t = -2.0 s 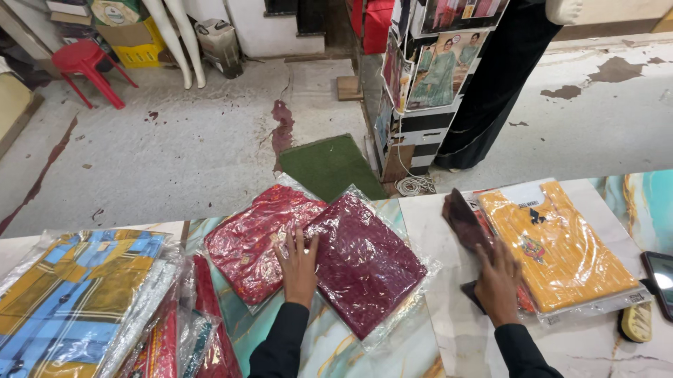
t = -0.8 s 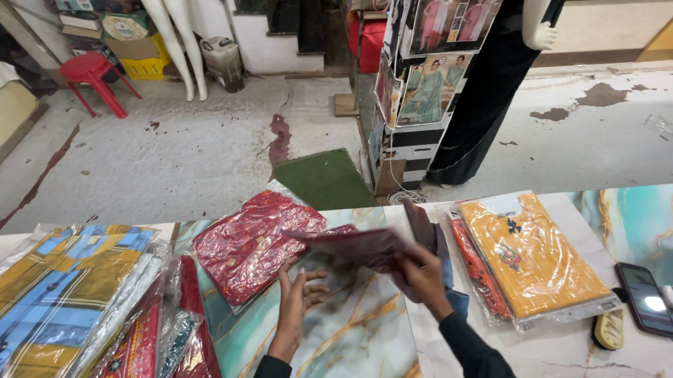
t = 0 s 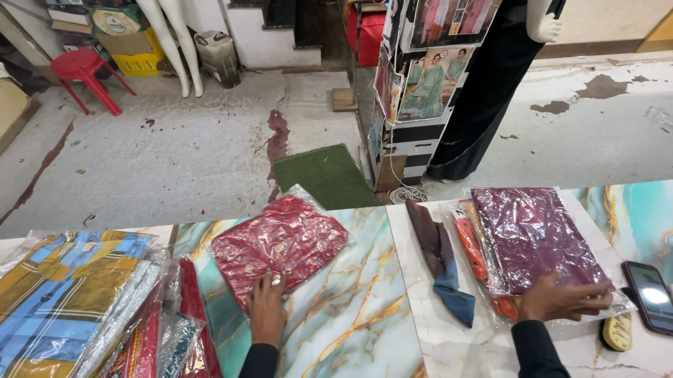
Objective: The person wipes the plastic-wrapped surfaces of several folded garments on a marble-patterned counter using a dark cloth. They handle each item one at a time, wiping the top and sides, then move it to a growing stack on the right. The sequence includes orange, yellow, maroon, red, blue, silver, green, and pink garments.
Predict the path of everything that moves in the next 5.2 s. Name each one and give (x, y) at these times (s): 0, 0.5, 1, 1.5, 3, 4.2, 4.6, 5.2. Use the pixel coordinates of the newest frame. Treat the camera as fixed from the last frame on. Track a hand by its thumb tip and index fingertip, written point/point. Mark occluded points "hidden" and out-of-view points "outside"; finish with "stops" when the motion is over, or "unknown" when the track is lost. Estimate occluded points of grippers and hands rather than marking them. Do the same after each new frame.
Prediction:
dark brown and blue wiping cloth: (440, 262) (394, 241) (330, 232) (326, 238) (422, 265) (374, 218) (333, 230) (436, 238)
red patterned garment in plastic bag: (279, 247) (312, 269) (320, 279) (319, 277) (332, 253) (321, 269) (322, 271) (312, 258)
left hand: (282, 297)/(283, 273) (300, 324)/(292, 292) (306, 331)/(305, 302) (305, 330)/(304, 302) (313, 233)/(315, 228) (311, 329)/(313, 305) (309, 328)/(314, 302) (332, 297)/(324, 278)
right hand: (557, 275)/(607, 284) (408, 253)/(403, 235) (342, 259)/(341, 235) (342, 263)/(338, 241) (424, 282)/(427, 264) (351, 239)/(361, 220) (344, 258)/(341, 238) (452, 250)/(447, 237)

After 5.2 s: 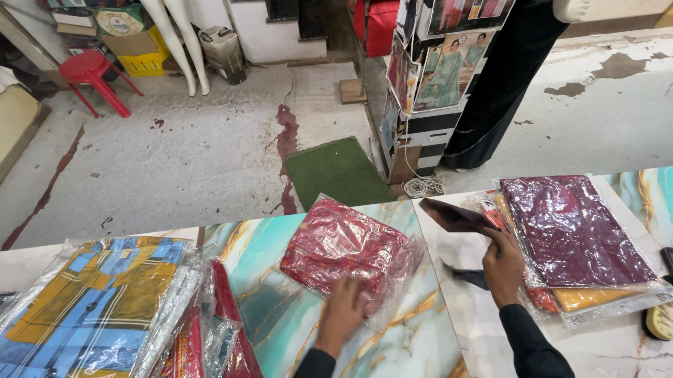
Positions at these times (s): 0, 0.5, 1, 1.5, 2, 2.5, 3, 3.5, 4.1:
dark brown and blue wiping cloth: (470, 229) (490, 258) (490, 258) (490, 258) (490, 258) (490, 258) (490, 258) (490, 258) (463, 275)
red patterned garment in plastic bag: (349, 255) (341, 256) (328, 250) (562, 160) (582, 223) (573, 232) stops
blue and mustard plaid garment in plastic bag: (93, 310) (93, 310) (93, 310) (93, 310) (93, 310) (93, 310) (64, 361) (322, 300) (366, 297)
left hand: (367, 294)/(358, 274) (363, 311)/(356, 308) (311, 290)/(317, 293) (327, 293)/(333, 293) (328, 283)/(337, 283) (158, 292)/(109, 279) (167, 303)/(154, 298) (371, 333)/(370, 320) (338, 317)/(324, 290)
right hand: (492, 241)/(486, 227) (403, 300)/(392, 271) (381, 272)/(370, 255) (601, 223)/(593, 215) (610, 276)/(653, 287) (350, 231)/(351, 214) (270, 272)/(264, 266) (392, 267)/(389, 257) (456, 256)/(456, 249)

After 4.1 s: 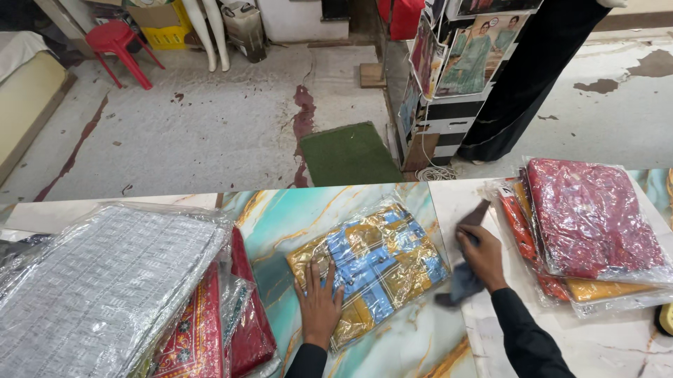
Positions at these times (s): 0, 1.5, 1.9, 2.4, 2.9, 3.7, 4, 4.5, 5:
dark brown and blue wiping cloth: (466, 257) (365, 243) (461, 239) (456, 284) (395, 216) (351, 233) (360, 221) (460, 229) (452, 230)
blue and mustard plaid garment in plastic bag: (370, 271) (376, 262) (390, 259) (391, 215) (370, 243) (369, 247) (366, 245) (388, 254) (404, 255)
left hand: (342, 288)/(330, 261) (335, 287)/(314, 256) (338, 239)/(331, 235) (315, 266)/(338, 257) (341, 287)/(339, 259) (339, 290)/(339, 266) (338, 288)/(337, 265) (328, 245)/(302, 229) (366, 245)/(349, 230)
right hand: (461, 236)/(461, 230) (380, 274)/(370, 250) (471, 241)/(472, 227) (481, 240)/(472, 235) (378, 232)/(382, 214) (375, 254)/(367, 234) (366, 253)/(353, 234) (485, 227)/(487, 209) (462, 242)/(463, 227)

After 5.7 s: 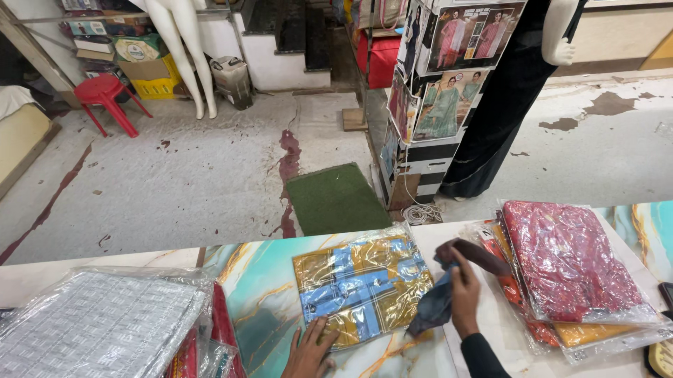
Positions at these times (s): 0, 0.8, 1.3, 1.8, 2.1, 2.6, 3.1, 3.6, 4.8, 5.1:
dark brown and blue wiping cloth: (447, 281) (407, 246) (434, 271) (541, 295) (580, 306) (574, 266) (337, 319) (407, 346) (375, 243) (341, 283)
blue and mustard plaid garment in plastic bag: (363, 286) (370, 288) (370, 283) (534, 225) (600, 244) (575, 262) stops
silver-grey garment in plastic bag: (100, 329) (100, 329) (100, 329) (100, 329) (100, 329) (100, 329) outside (323, 315) (364, 296) (369, 289)
left hand: (330, 358)/(338, 329) (338, 344)/(345, 327) (327, 344)/(344, 323) (359, 326)/(357, 303) (363, 329)/(361, 305) (309, 303)/(308, 280) (152, 348)/(137, 329) (350, 335)/(355, 306) (352, 348)/(340, 312) (352, 348)/(340, 314)
right hand: (453, 267)/(453, 250) (408, 288)/(402, 264) (424, 283)/(445, 266) (582, 260)/(586, 245) (620, 290)/(632, 287) (565, 285)/(571, 278) (359, 269)/(346, 275) (409, 283)/(397, 281) (382, 284)/(391, 261) (365, 320)/(356, 302)

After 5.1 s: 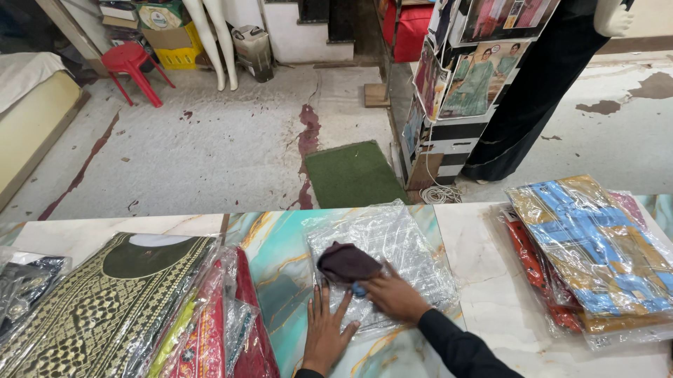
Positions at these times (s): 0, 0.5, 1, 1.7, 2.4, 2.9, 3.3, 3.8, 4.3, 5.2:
dark brown and blue wiping cloth: (349, 265) (333, 253) (338, 252) (454, 232) (466, 257) (435, 255) (359, 253) (323, 260) (339, 262) (421, 250)
silver-grey garment in plastic bag: (379, 268) (380, 267) (380, 274) (382, 277) (399, 224) (375, 276) (377, 281) (383, 273) (389, 277) (374, 263)
left hand: (359, 326)/(348, 294) (361, 328)/(350, 296) (358, 328)/(345, 295) (335, 282)/(317, 278) (343, 286)/(352, 275) (359, 328)/(355, 293) (357, 329)/(350, 302) (358, 329)/(348, 309) (358, 330)/(351, 300) (374, 314)/(375, 286)
right hand: (373, 301)/(364, 283) (366, 293)/(356, 271) (346, 296)/(335, 278) (467, 273)/(467, 259) (469, 271)/(469, 260) (442, 258)/(441, 251) (366, 298)/(361, 274) (346, 300)/(333, 285) (361, 302)/(350, 282) (413, 274)/(418, 275)

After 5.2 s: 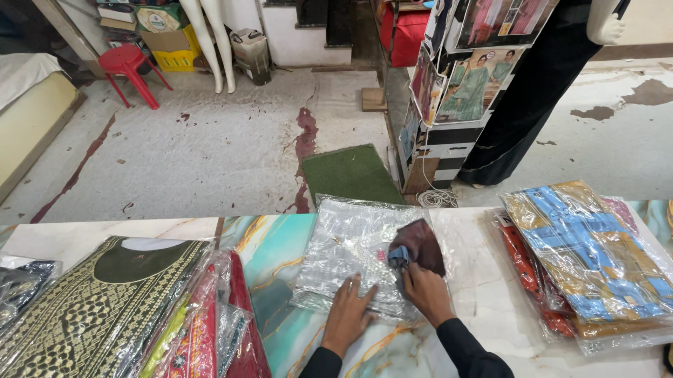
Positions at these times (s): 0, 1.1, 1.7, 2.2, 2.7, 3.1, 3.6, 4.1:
dark brown and blue wiping cloth: (415, 249) (388, 242) (445, 234) (480, 250) stops
silver-grey garment in plastic bag: (368, 260) (357, 269) (359, 268) (355, 264) (355, 258) (372, 247) (612, 206) (601, 253)
left hand: (367, 312)/(369, 284) (324, 325)/(348, 297) (312, 321)/(340, 300) (305, 322)/(305, 314) (305, 285)/(296, 284) (346, 251)/(327, 226) (339, 283)/(346, 275) (311, 294)/(314, 279)
right hand: (407, 273)/(413, 273) (394, 266)/(389, 246) (435, 248)/(437, 240) (431, 330)/(410, 296) (394, 301)/(397, 276) (399, 258)/(402, 243) (645, 252)/(657, 252) (517, 251)/(558, 222)

